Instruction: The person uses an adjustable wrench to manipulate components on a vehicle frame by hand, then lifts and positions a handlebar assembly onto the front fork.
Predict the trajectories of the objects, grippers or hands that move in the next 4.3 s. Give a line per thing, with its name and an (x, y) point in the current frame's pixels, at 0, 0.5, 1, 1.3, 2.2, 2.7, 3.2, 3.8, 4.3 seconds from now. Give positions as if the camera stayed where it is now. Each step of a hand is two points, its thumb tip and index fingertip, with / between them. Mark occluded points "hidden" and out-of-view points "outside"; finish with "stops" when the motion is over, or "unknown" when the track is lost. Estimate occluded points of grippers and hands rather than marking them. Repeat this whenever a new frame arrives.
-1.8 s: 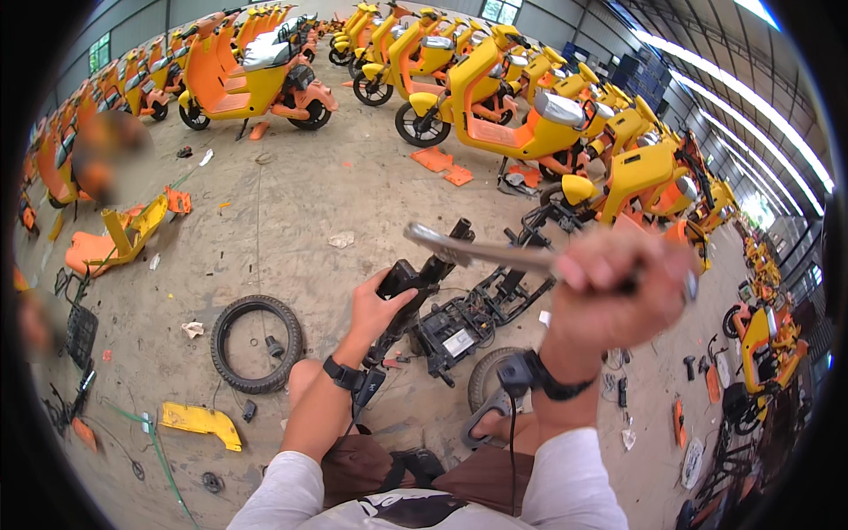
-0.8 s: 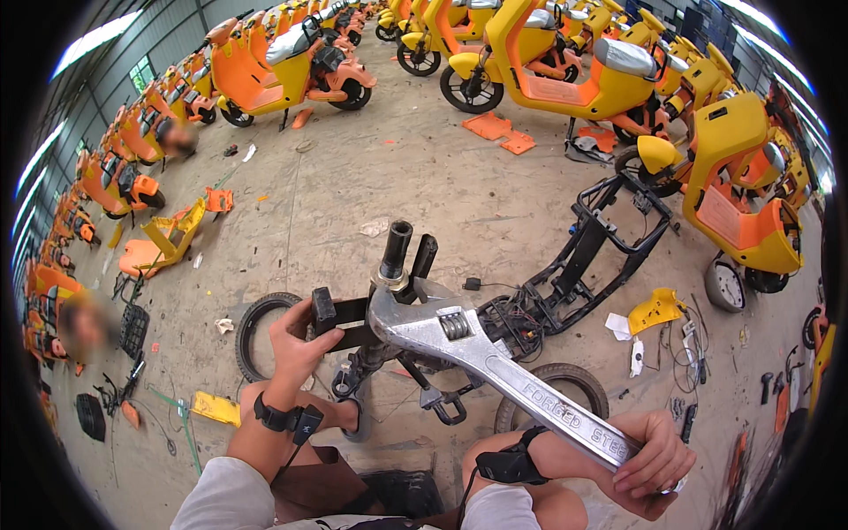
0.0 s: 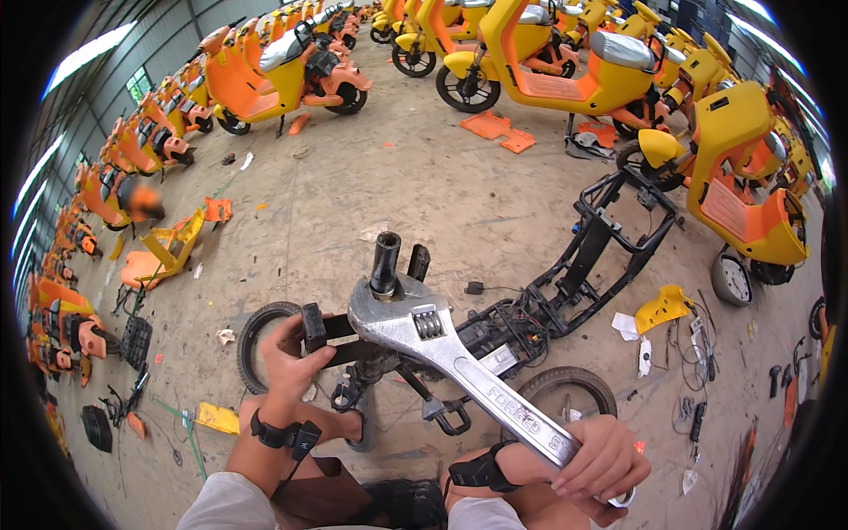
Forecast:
large silver adjustable wrench: (488, 387) (418, 440) (228, 402) (213, 349) (231, 369) (222, 437) (420, 523) (440, 489) (465, 449)
left hand: (332, 350)/(314, 312) (343, 341)/(325, 310) (353, 339)/(342, 311) (363, 336)/(348, 312) (296, 331)/(274, 314) (268, 395)/(235, 370) (429, 487)/(454, 443) (466, 471)/(472, 487) (468, 460)/(487, 455)
right hand: (619, 518)/(606, 490) outside (166, 432)/(166, 430) (156, 364)/(147, 355) (163, 434)/(162, 426) outside outside outside (469, 488)/(497, 453)

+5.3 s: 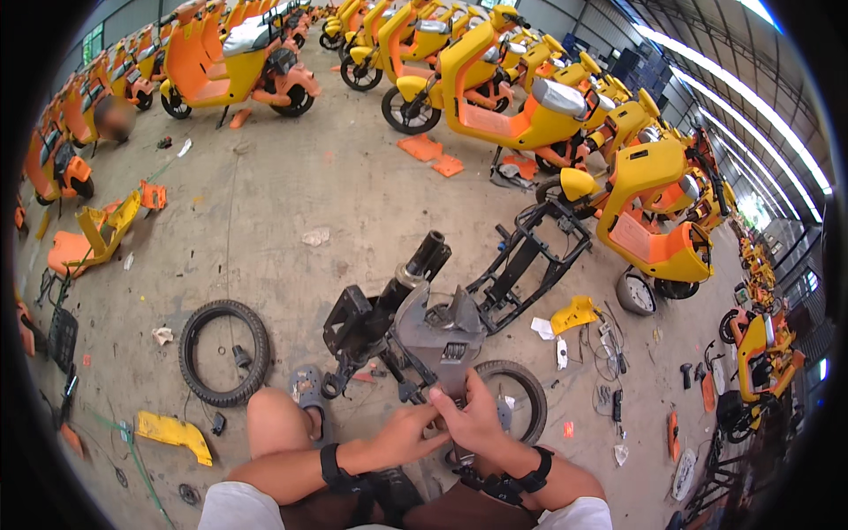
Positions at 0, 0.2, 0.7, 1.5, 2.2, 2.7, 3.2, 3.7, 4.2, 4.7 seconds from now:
large silver adjustable wrench: (448, 384) (453, 383) (476, 387) (432, 411) (449, 403) (456, 400) (450, 400) (416, 400) (392, 402) (413, 400)
left hand: (451, 433)/(444, 419) (461, 441)/(450, 427) (474, 465)/(463, 465) (453, 468)/(454, 443) (450, 428)/(474, 420) (457, 406)/(484, 405) (446, 410)/(477, 408) (398, 378)/(441, 398) (383, 392)/(411, 407) (344, 310)/(333, 284)
right hand: (434, 389)/(441, 380) (435, 388)/(442, 378) (470, 375)/(454, 401) (411, 372)/(411, 374) (434, 348)/(413, 352) (435, 329)/(408, 339) (433, 323)/(409, 354) (414, 306)/(387, 337) (395, 322)/(370, 355) (407, 331)/(384, 341)

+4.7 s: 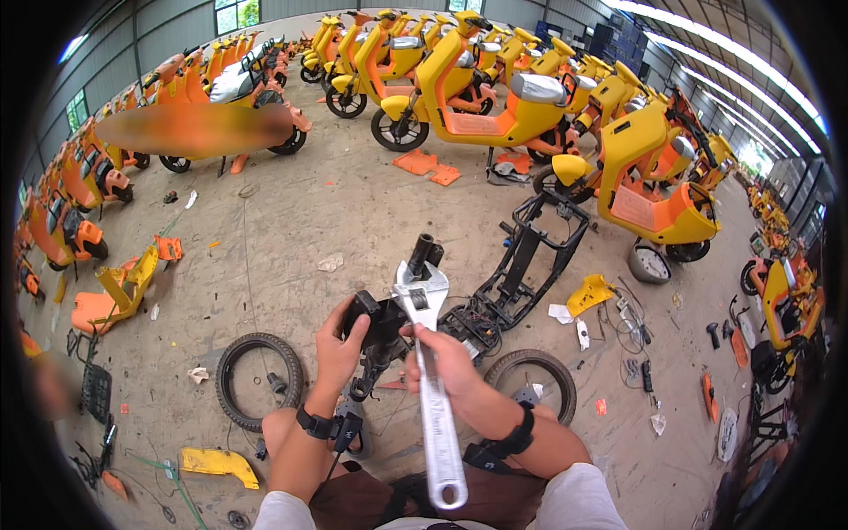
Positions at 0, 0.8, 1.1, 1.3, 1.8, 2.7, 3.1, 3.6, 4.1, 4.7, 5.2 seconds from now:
large silver adjustable wrench: (433, 387) (322, 296) (314, 340) (367, 372) (501, 315) (501, 325) (503, 331) (506, 331) (501, 326) (502, 333) (495, 334)
left hand: (365, 318)/(353, 298) (324, 301)/(316, 285) (372, 316)/(315, 296) (345, 320)/(348, 301) (377, 319)/(358, 297) (373, 329)/(346, 301) (389, 342)/(381, 330) (415, 338)/(397, 311) (404, 332)/(396, 311) (339, 323)/(333, 307) (380, 320)/(354, 298)
right hand: (420, 326)/(401, 339) (341, 278)/(331, 276) (334, 295)/(314, 301) (388, 307)/(368, 318) (488, 321)/(494, 320) (489, 334)/(500, 320) (489, 334)/(499, 320) (489, 334)/(501, 318) (488, 328)/(497, 316) (480, 337)/(490, 314) (475, 338)/(486, 316)

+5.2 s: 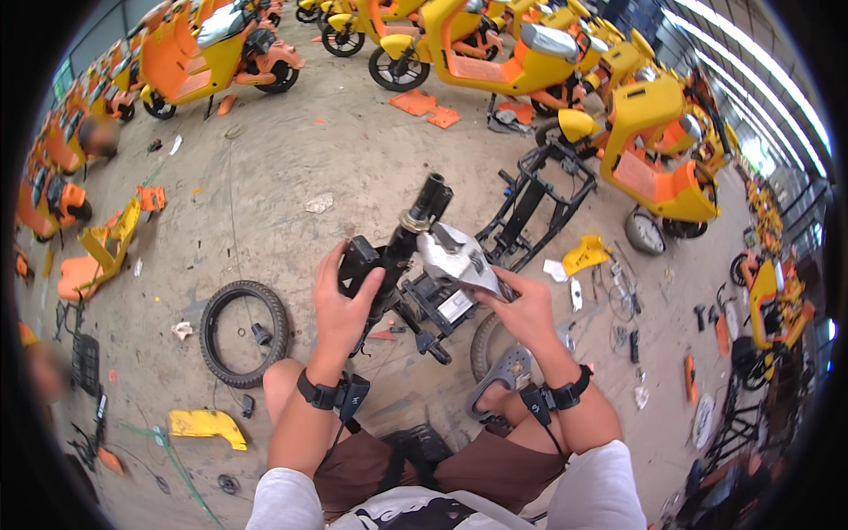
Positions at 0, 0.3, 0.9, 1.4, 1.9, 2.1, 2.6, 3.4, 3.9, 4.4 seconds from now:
large silver adjustable wrench: (501, 291) (515, 275) (520, 258) (495, 270) (488, 282) (488, 289) (428, 335) (518, 310) (509, 293) (535, 301)
left hand: (376, 271)/(346, 245) (390, 272)/(362, 248) (385, 272)/(357, 250) (384, 271)/(356, 251) (388, 272)/(362, 253) (390, 271)/(363, 250) (378, 270)/(352, 251) (378, 276)/(347, 253) (375, 272)/(345, 248) (395, 293)/(382, 263)
right hand: (479, 295)/(492, 271) (491, 288)/(510, 272) (489, 269)/(516, 254) (473, 279)/(504, 277) (466, 292)/(487, 281) (462, 295)/(483, 286) (433, 319)/(419, 307) (508, 311)/(513, 288) (500, 305)/(514, 273) (511, 305)/(537, 276)

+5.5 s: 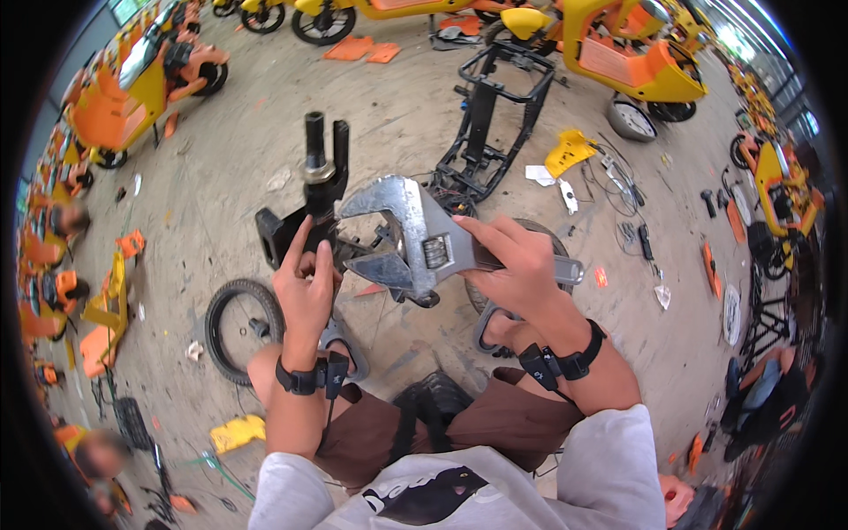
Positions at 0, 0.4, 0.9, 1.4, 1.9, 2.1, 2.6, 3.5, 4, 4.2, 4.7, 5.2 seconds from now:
large silver adjustable wrench: (470, 252) (458, 263) (473, 219) (495, 227) (495, 227) (501, 208) (511, 211) (351, 300) (362, 301) (361, 305) (404, 339) (574, 241)
left hand: (328, 244)/(314, 220) (253, 268)/(268, 283) (270, 286)/(279, 294) (305, 298)/(315, 296) (315, 295)/(334, 294) (325, 300)/(341, 297) (316, 291)/(321, 289) (163, 315)/(151, 314) (168, 307)/(158, 301) (168, 307)/(159, 300) (185, 286)/(191, 277) (242, 256)/(251, 242)
right hand: (465, 264)/(465, 219) (462, 272)/(452, 230) (455, 237)/(466, 190) (471, 244)/(491, 194) (468, 241)/(487, 196) (480, 230)/(493, 185) (489, 240)/(493, 227) (348, 314)/(364, 299) (358, 316)/(378, 299) (361, 322)/(380, 304) (412, 354)/(418, 328) (569, 255)/(587, 246)

